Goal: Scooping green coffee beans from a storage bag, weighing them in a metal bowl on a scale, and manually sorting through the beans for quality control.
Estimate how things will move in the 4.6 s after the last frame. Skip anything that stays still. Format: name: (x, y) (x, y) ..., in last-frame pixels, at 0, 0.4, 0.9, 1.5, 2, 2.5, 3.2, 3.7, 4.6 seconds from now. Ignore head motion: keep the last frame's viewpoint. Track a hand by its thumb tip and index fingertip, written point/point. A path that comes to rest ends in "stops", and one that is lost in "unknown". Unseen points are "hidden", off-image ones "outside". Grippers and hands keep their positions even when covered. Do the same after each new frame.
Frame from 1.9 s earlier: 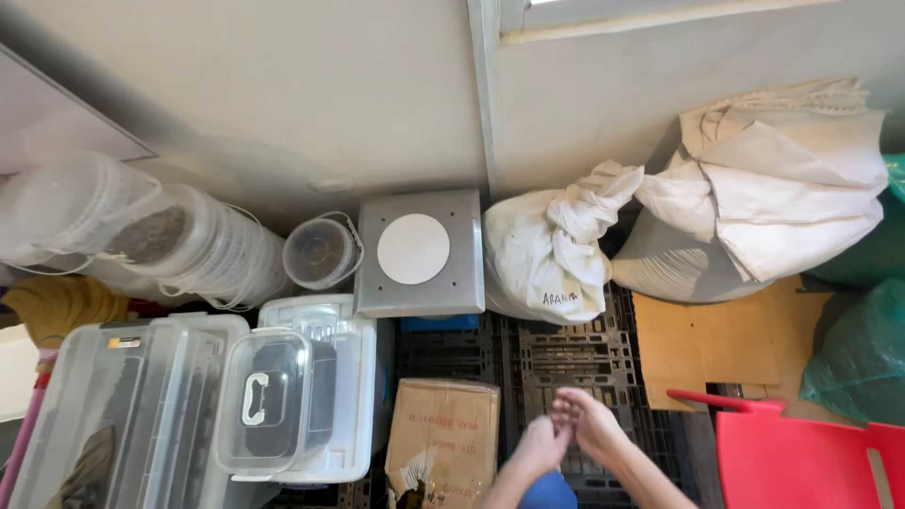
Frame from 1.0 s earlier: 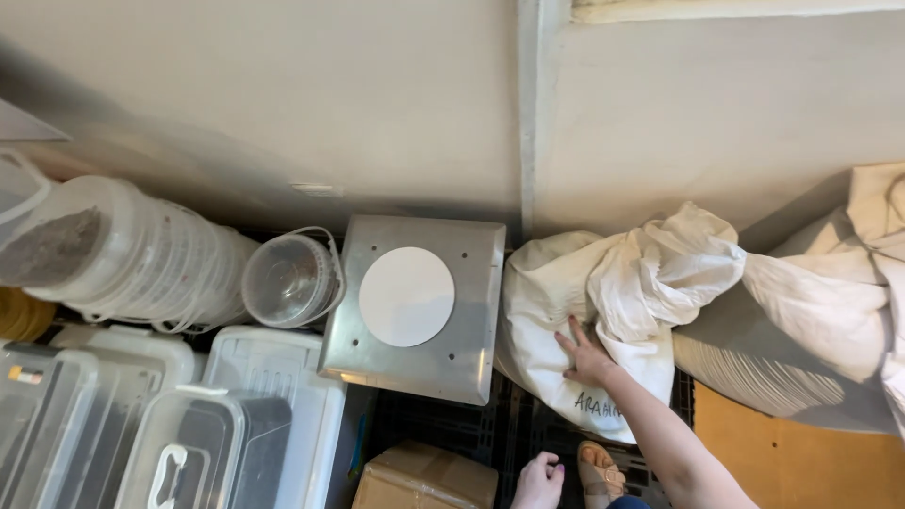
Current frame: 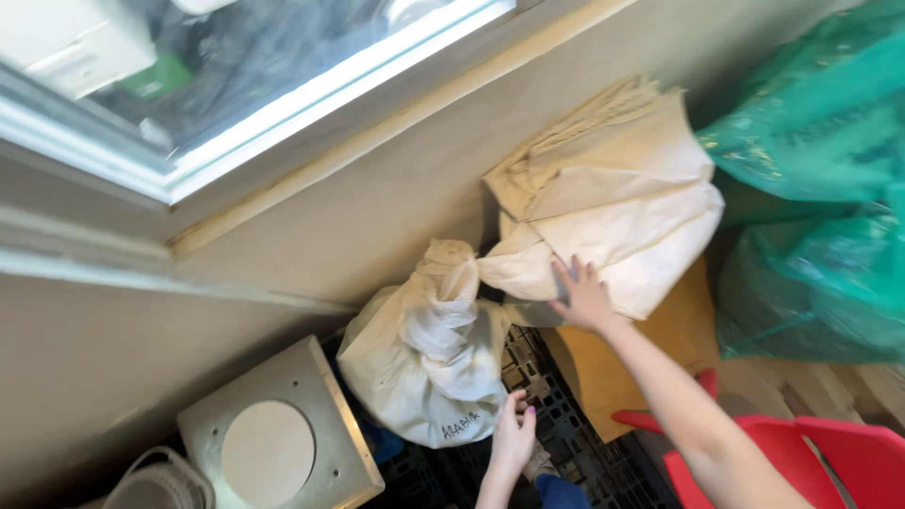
teal plastic bag of coffee beans: (820, 290) (820, 290) (820, 290) (820, 290) (820, 290) (893, 265) (901, 298) outside outside
left hand: (531, 408)/(527, 393) (575, 468)/(565, 477) outside outside (832, 370)/(834, 353) outside/(888, 168) outside outside outside
right hand: (547, 302)/(554, 259) (577, 490)/(579, 469) outside outside (806, 456)/(799, 450) outside outside outside outside

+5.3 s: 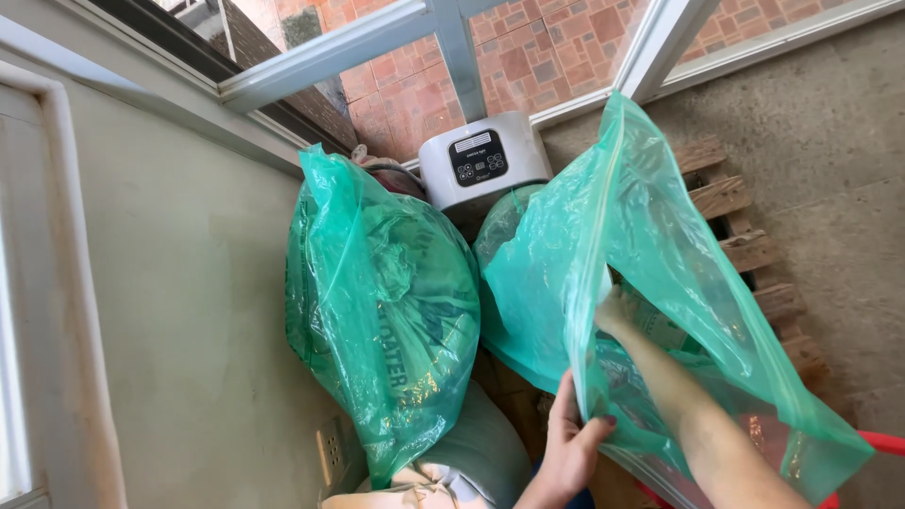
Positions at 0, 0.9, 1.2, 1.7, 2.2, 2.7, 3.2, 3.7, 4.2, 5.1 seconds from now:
teal plastic bag of coffee beans: (643, 290) (631, 281) (629, 279) (633, 264) (636, 278) (639, 305) (625, 301) (626, 312) (559, 278) (571, 251)
white cut-jug scoop: (602, 290) (569, 308) (583, 290) (594, 262) (606, 279) (628, 307) (703, 373) outside (618, 295) (745, 306)
left hand: (611, 418)/(593, 362) (567, 413)/(555, 372) (568, 404)/(554, 361) (569, 404)/(549, 359) (575, 396)/(563, 358) (571, 402)/(543, 354) (565, 390)/(535, 348) (531, 326)/(500, 297) (566, 328)/(547, 264) (594, 286)/(560, 247)
right hand: (587, 302)/(617, 285) (553, 321)/(567, 287) (557, 331)/(566, 307) (563, 311)/(572, 293) (570, 300)/(579, 291) (584, 336)/(603, 307) (647, 424)/(717, 439) outside (688, 290)/(720, 312) (719, 377)/(764, 392)

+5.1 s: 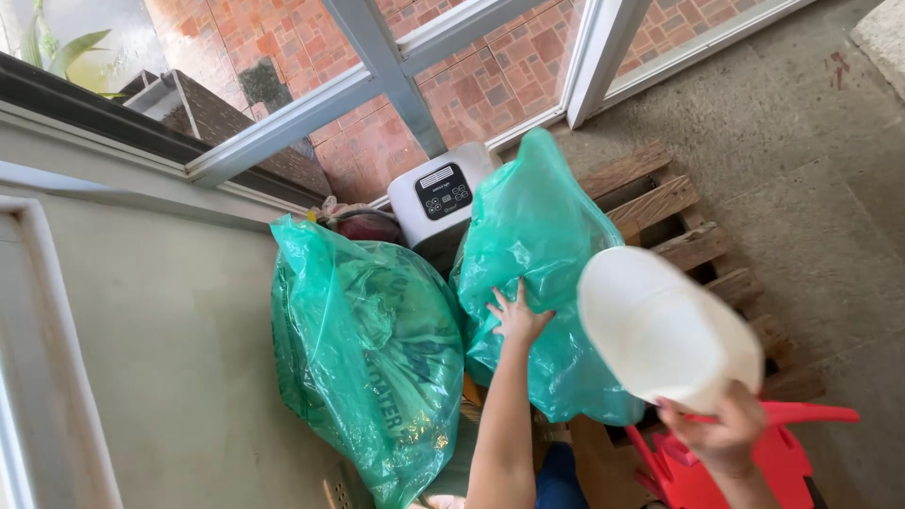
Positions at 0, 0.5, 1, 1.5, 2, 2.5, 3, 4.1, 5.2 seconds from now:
white cut-jug scoop: (667, 332) (553, 296) (555, 310) (599, 427) outside outside outside outside outside
left hand: (554, 312)/(520, 279) (511, 344)/(504, 323) (516, 356)/(512, 342) (558, 468)/(563, 465) outside outside outside outside outside
right hand: (660, 394)/(701, 402) (539, 296)/(560, 306) (553, 315)/(568, 331) (617, 438)/(619, 433) outside outside outside outside outside

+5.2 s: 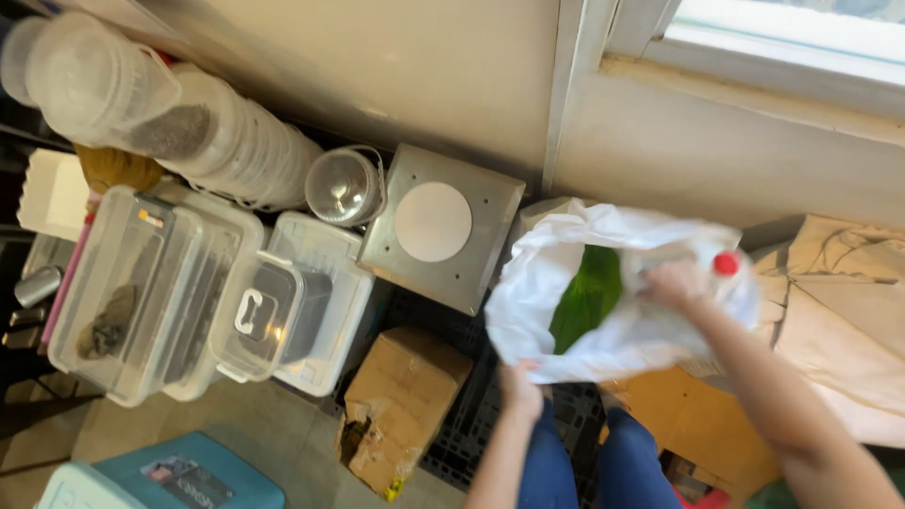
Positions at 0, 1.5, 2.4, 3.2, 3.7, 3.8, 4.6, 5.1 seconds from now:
white cut-jug scoop: (679, 280) (661, 215) (688, 246) (643, 329) (672, 363) (725, 364) (673, 207) (726, 306)
white sack labeled Arabica: (601, 294) (604, 272) stops
lime green plastic liner bag: (587, 294) (582, 257) (600, 264) (632, 271) (619, 261) (617, 266) (617, 267) (619, 285)
left hand: (544, 362)/(528, 341) (570, 267)/(562, 271) (575, 253)/(587, 256) (600, 288)/(555, 300) (579, 231)/(578, 242) (589, 230)/(592, 225) (641, 304)/(636, 277) (561, 269)/(557, 276)
right hand: (640, 298)/(655, 291) (623, 228)/(634, 217) (656, 256)/(672, 250) (665, 290)/(661, 306) (674, 356)/(705, 370) (715, 364)/(756, 381) (651, 254)/(672, 244) (678, 317)/(696, 312)

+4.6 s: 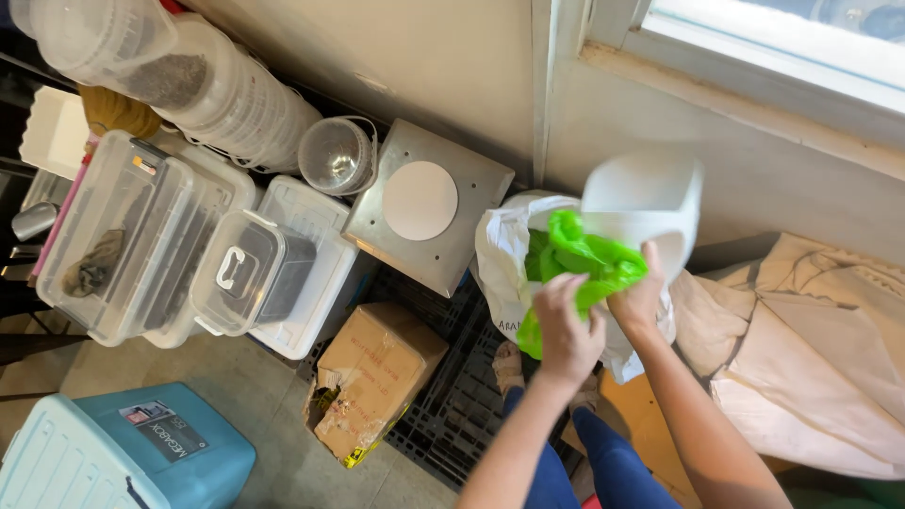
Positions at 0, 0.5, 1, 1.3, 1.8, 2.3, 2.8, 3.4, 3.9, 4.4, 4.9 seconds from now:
white cut-jug scoop: (641, 219) (678, 325) (675, 270) (693, 282) (693, 285) (766, 297) (683, 350) (696, 313) (658, 312) (617, 310) (564, 358)
lime green plastic liner bag: (577, 273) (579, 292) (595, 264) (612, 258) (601, 266) (577, 283) (579, 294) (618, 268) (608, 294) (577, 316) (592, 308)
left hand: (588, 313)/(581, 285) (521, 268)/(519, 275) (619, 272)/(601, 270) (584, 275)/(538, 267) (544, 257)/(527, 245) (479, 241)/(482, 225) (586, 207)/(588, 177) (592, 312)/(563, 288) (530, 237)/(537, 232) (555, 355)/(490, 343) (549, 256)/(565, 222)
right hand: (614, 265)/(634, 256) (629, 331)/(648, 328) (604, 302)/(637, 289) (637, 289)/(667, 282) (643, 300)/(670, 295) (742, 304)/(761, 320) (690, 419)/(734, 415) (686, 353)/(752, 365) (625, 354)/(645, 334) (603, 317)/(619, 314) (539, 371)/(562, 360)

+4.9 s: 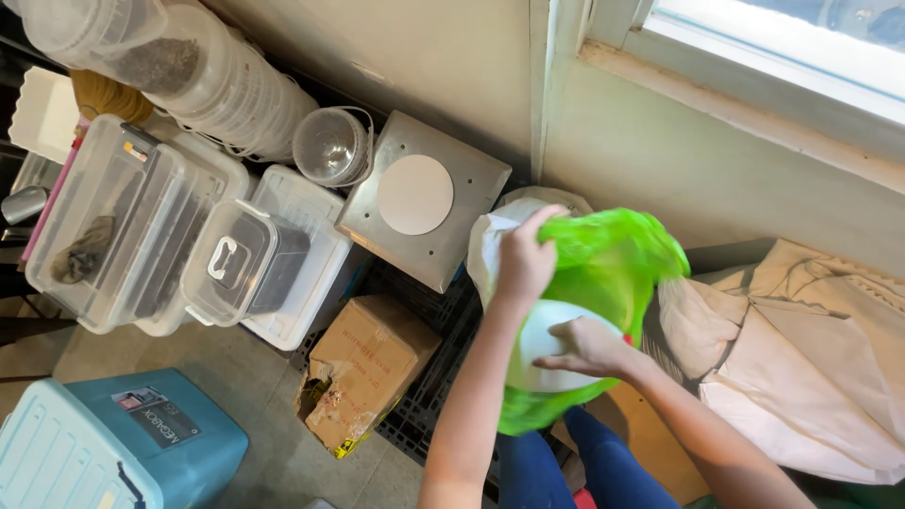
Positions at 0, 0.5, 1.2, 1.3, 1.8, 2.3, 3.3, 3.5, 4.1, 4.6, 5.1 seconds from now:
white cut-jug scoop: (563, 346) (587, 314) (592, 273) (634, 288) (600, 302) (602, 308) (605, 318) (601, 319) (643, 228) (559, 263) (580, 279)
lime green plastic liner bag: (594, 297) (608, 298) (597, 292) (580, 290) (550, 294) (568, 294) (567, 277) (569, 282) (591, 261) (574, 269) (586, 264)
left hand: (552, 243)/(570, 209) (510, 335)/(428, 315) (444, 255)/(466, 255) (403, 244)/(426, 240) (531, 305)/(483, 300) (495, 283)/(483, 294) (489, 210)/(493, 189) (498, 221)/(500, 195) (501, 302)/(514, 285) (519, 227)/(530, 222) (524, 200)/(532, 193)
right hand: (538, 359)/(561, 348) (577, 321)/(606, 326) (558, 284)/(580, 270) (567, 286)/(587, 273) (582, 287)/(596, 278) (598, 279)/(604, 275) (589, 341)/(604, 335) (593, 348)/(611, 344) (622, 237)/(644, 231) (539, 267)/(555, 264) (557, 290)/(576, 288)

